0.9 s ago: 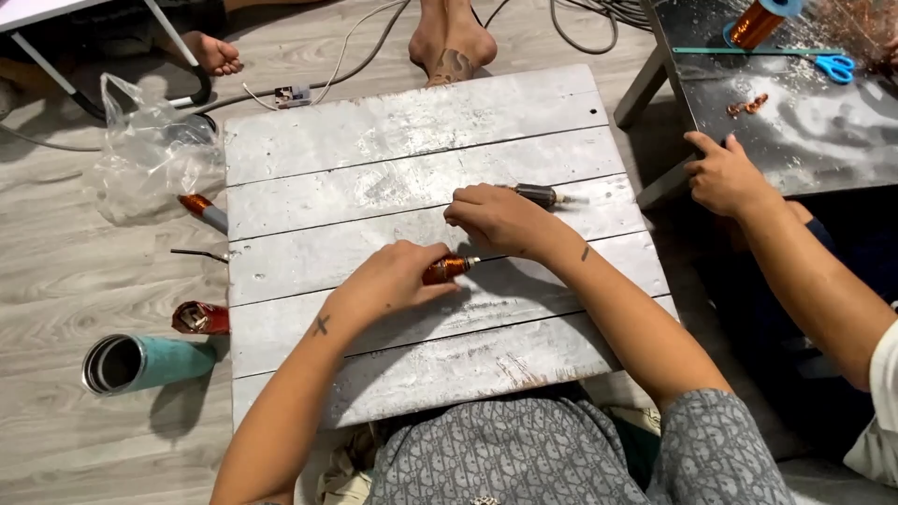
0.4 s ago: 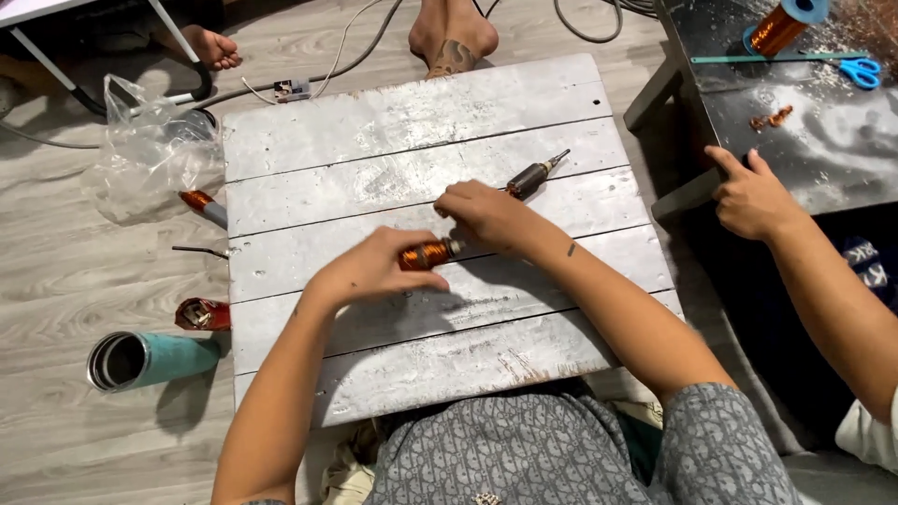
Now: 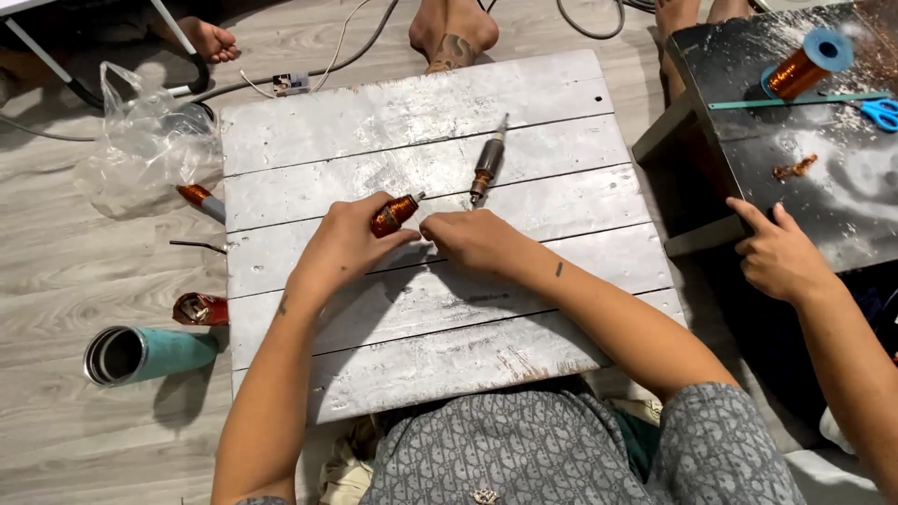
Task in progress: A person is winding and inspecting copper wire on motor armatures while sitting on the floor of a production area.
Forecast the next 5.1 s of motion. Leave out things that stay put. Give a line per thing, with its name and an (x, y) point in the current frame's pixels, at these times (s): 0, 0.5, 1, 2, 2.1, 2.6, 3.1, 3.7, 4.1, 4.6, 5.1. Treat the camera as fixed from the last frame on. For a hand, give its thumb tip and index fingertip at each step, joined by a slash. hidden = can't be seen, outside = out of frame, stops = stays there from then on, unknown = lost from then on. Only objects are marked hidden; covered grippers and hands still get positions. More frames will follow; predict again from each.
copper-wound motor armature: (391, 216) (409, 233) (419, 255) (407, 241) (409, 225) (372, 190) (406, 234) (424, 242) (405, 251) (398, 236) (379, 200)
dark bare motor armature: (488, 159) (424, 171) (434, 205) (454, 273) (476, 271) (520, 286) (503, 245) (484, 197) (471, 166) (468, 236) (464, 308)
left hand: (412, 238)/(396, 216) (427, 254)/(413, 237) (439, 278)/(428, 259) (428, 261)/(415, 241) (425, 247)/(411, 229) (409, 202)/(391, 200) (427, 257)/(410, 236) (442, 262)/(429, 244) (434, 272)/(428, 255) (420, 262)/(417, 238) (408, 220)/(395, 199)
right hand: (434, 233)/(434, 237) (431, 231)/(441, 238) (445, 210)/(445, 221) (427, 193)/(425, 201) (423, 197)/(428, 202) (424, 202)/(418, 202) (426, 229)/(433, 232) (453, 215)/(448, 221) (449, 209)/(448, 219) (449, 228)/(447, 235) (433, 222)/(431, 229)

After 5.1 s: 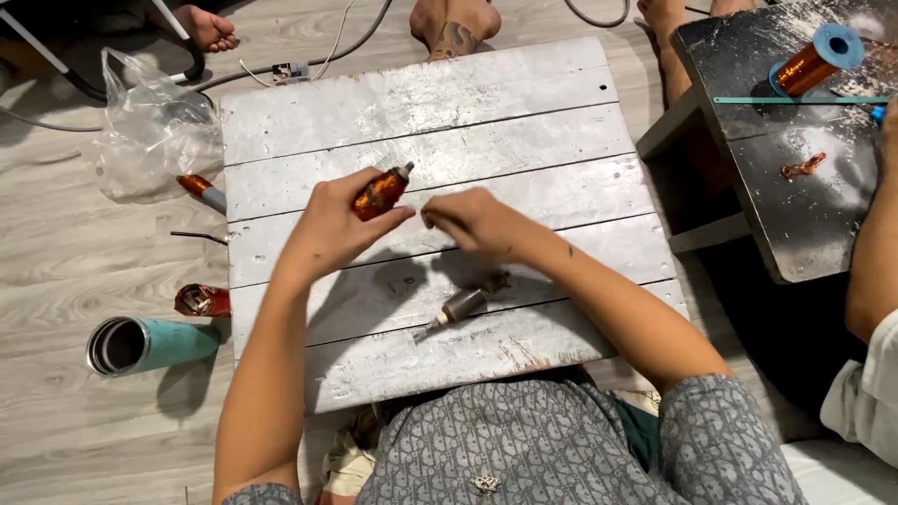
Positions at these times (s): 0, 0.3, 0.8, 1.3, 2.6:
copper-wound motor armature: (377, 195) (400, 226) (416, 248) (400, 242) (431, 239)
dark bare motor armature: (464, 304) (504, 270) (528, 183) (535, 130) (535, 130)
left hand: (408, 216)/(394, 194) (407, 250)/(402, 230) (428, 277)/(413, 260) (429, 270)/(423, 255) (448, 250)/(422, 244)
right hand: (433, 218)/(431, 225) (423, 207)/(426, 212) (443, 195)/(431, 200) (442, 209)/(430, 227) (502, 149)/(501, 124)

